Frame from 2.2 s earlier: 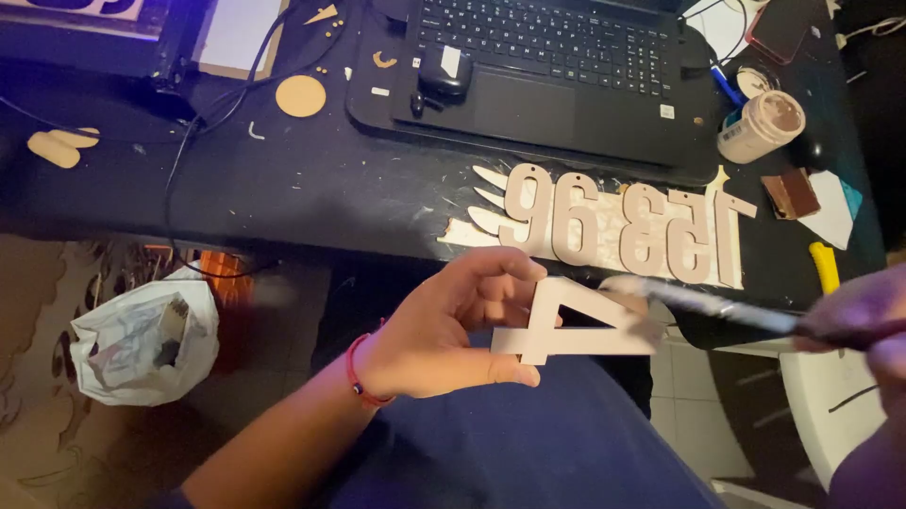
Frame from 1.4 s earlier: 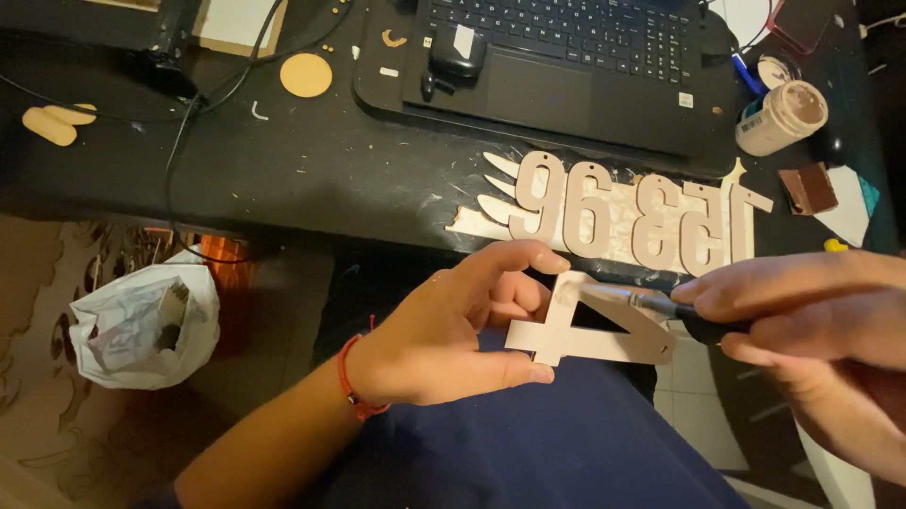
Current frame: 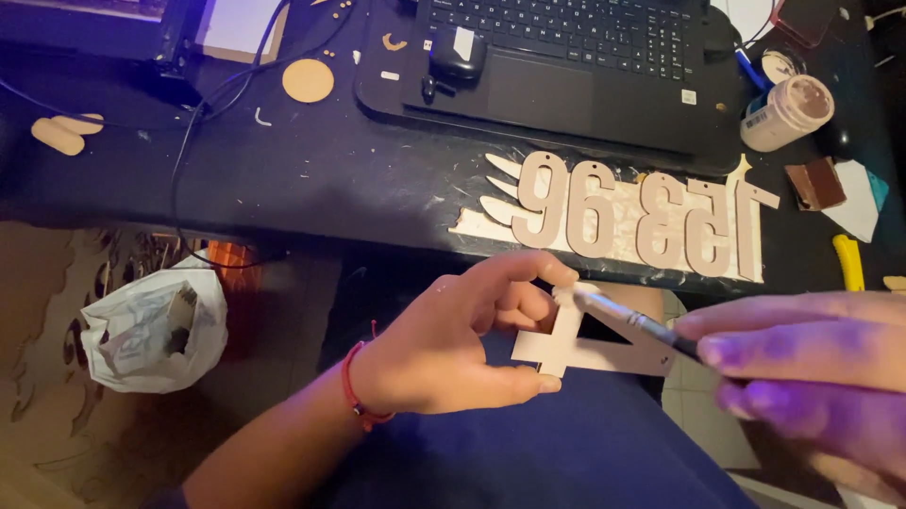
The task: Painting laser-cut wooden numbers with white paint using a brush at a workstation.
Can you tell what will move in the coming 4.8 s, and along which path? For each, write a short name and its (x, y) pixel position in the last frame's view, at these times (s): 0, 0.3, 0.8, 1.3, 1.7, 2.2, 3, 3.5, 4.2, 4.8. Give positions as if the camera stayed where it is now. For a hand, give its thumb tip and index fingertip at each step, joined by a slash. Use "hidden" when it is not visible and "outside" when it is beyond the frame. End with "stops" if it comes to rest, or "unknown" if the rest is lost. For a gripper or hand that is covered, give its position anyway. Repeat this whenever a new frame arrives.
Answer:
wooden number 4: (580, 352) (576, 342) (581, 358) (573, 372) (576, 376) (573, 382) (573, 390) (566, 381) (571, 398) (572, 396)
black-handled paintbrush: (682, 346) (635, 387) (716, 338) (696, 361) (733, 379) (739, 329) (731, 317) (698, 371) (695, 418) (712, 369)
left hand: (548, 386)/(568, 283) (545, 374)/(561, 271) (546, 392)/(565, 294) (542, 404)/(559, 296) (538, 412)/(565, 306) (538, 418)/(565, 310) (536, 422)/(573, 321) (529, 407)/(569, 304) (541, 427)/(586, 329) (535, 419)/(583, 325)
right hand: (767, 425)/(689, 346) (707, 487)/(674, 433) (783, 365)/(754, 346) (809, 426)/(789, 414) (809, 419)/(818, 409) (816, 357)/(851, 364) (773, 310)/(779, 309) (790, 419)/(722, 367) outside/(765, 480) unknown

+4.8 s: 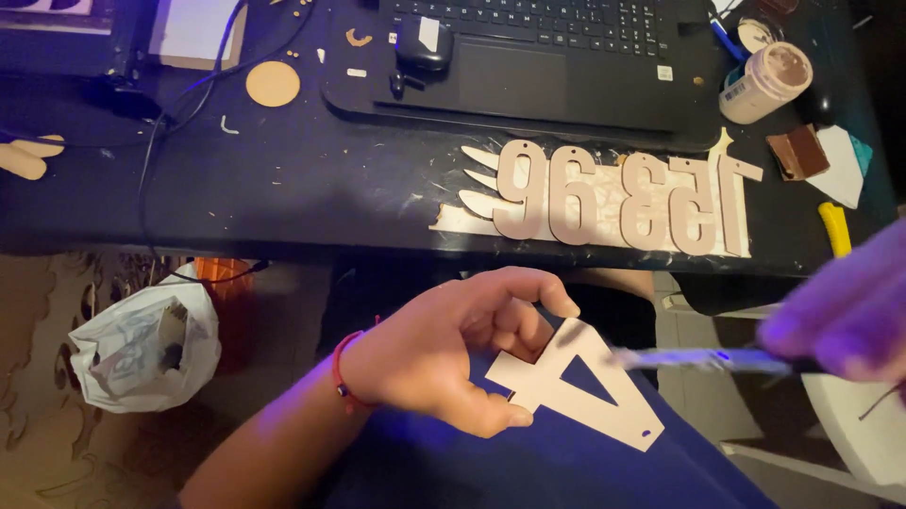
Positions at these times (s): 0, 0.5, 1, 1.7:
black-handled paintbrush: (702, 357) (715, 312) (784, 327) (767, 422)

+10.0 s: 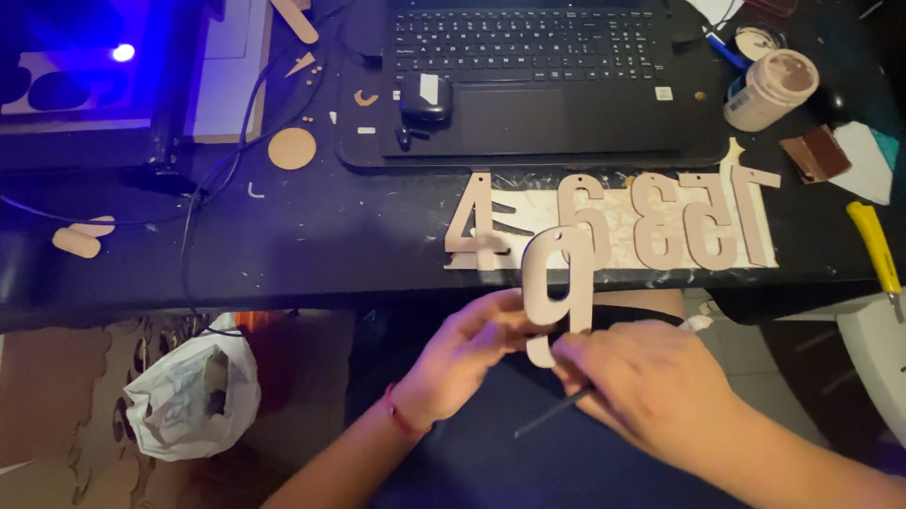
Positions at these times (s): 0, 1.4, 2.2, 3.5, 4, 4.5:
wooden number 9: (558, 297) (647, 294) (632, 294) hidden (506, 308) (524, 296)
black-handled paintbrush: (578, 397) hidden (781, 179) outside (893, 11) outside
left hand: (501, 331)/(538, 305) (588, 272)/(701, 312) (563, 288)/(644, 363) unknown
right hand: (559, 375)/(567, 363) (842, 372)/(872, 376) (595, 326)/(710, 174) outside (846, 26)/(861, 29) outside

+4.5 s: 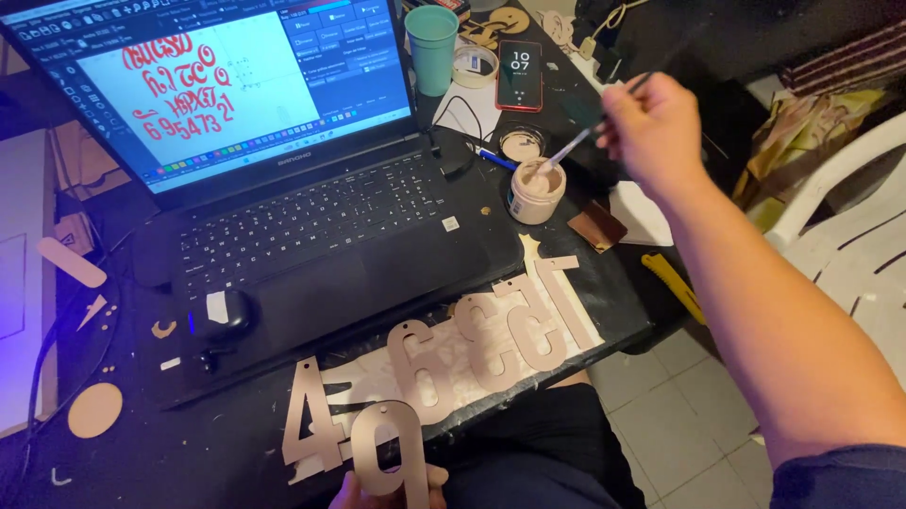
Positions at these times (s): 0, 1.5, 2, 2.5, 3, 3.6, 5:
wooden number 9: (389, 458) outside outside outside outside outside outside
black-handled paintbrush: (595, 129) (511, 477) (550, 428) (528, 478) outside outside outside
left hand: (350, 470)/(444, 472) outside outside outside outside outside outside/(399, 452)
right hand: (608, 94)/(615, 102) (560, 484)/(566, 479) (615, 455)/(608, 432) outside outside outside outside

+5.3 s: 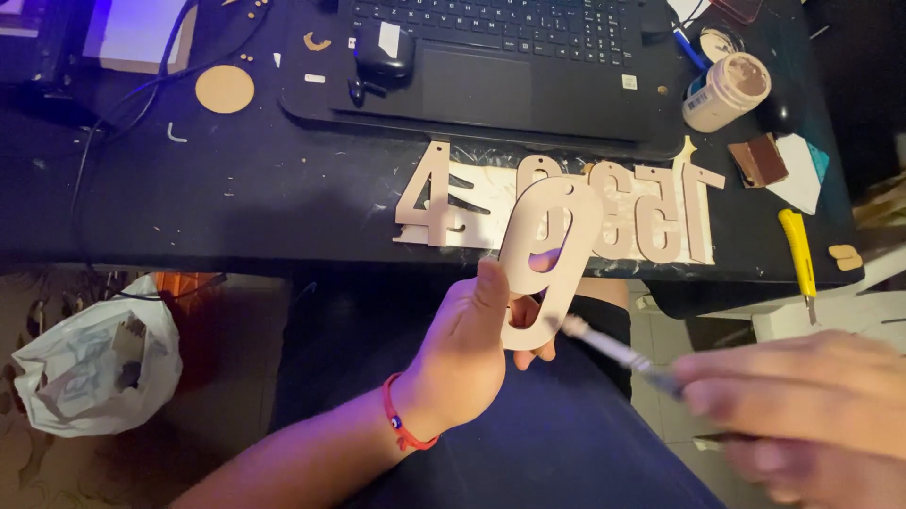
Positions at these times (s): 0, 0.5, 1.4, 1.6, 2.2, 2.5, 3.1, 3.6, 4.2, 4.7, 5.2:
wooden number 9: (545, 266) (560, 292) (561, 320) (565, 323) (573, 324) (559, 307) (566, 304) (567, 307) (561, 306) stops
black-handled paintbrush: (671, 386) (690, 371) (825, 291) (787, 300) (713, 265) (732, 322) (718, 301) (755, 318) (770, 330) (757, 331) (741, 333)
left hand: (487, 268)/(568, 274) (495, 291)/(536, 377) (493, 310)/(593, 355) (500, 314)/(593, 357) (530, 317)/(545, 377) (508, 300)/(528, 379) (530, 312)/(581, 296) (532, 311)/(579, 290) (523, 306)/(568, 299) (518, 298)/(572, 301) (517, 303)/(568, 307)
right hand: (743, 444)/(709, 410) (786, 440)/(747, 395) outside/(838, 275) outside (800, 302)/(816, 294) (841, 385)/(769, 340) (764, 330)/(805, 341) (822, 338)/(834, 353) (802, 340)/(848, 351) (785, 350)/(836, 348) (767, 358)/(812, 352)

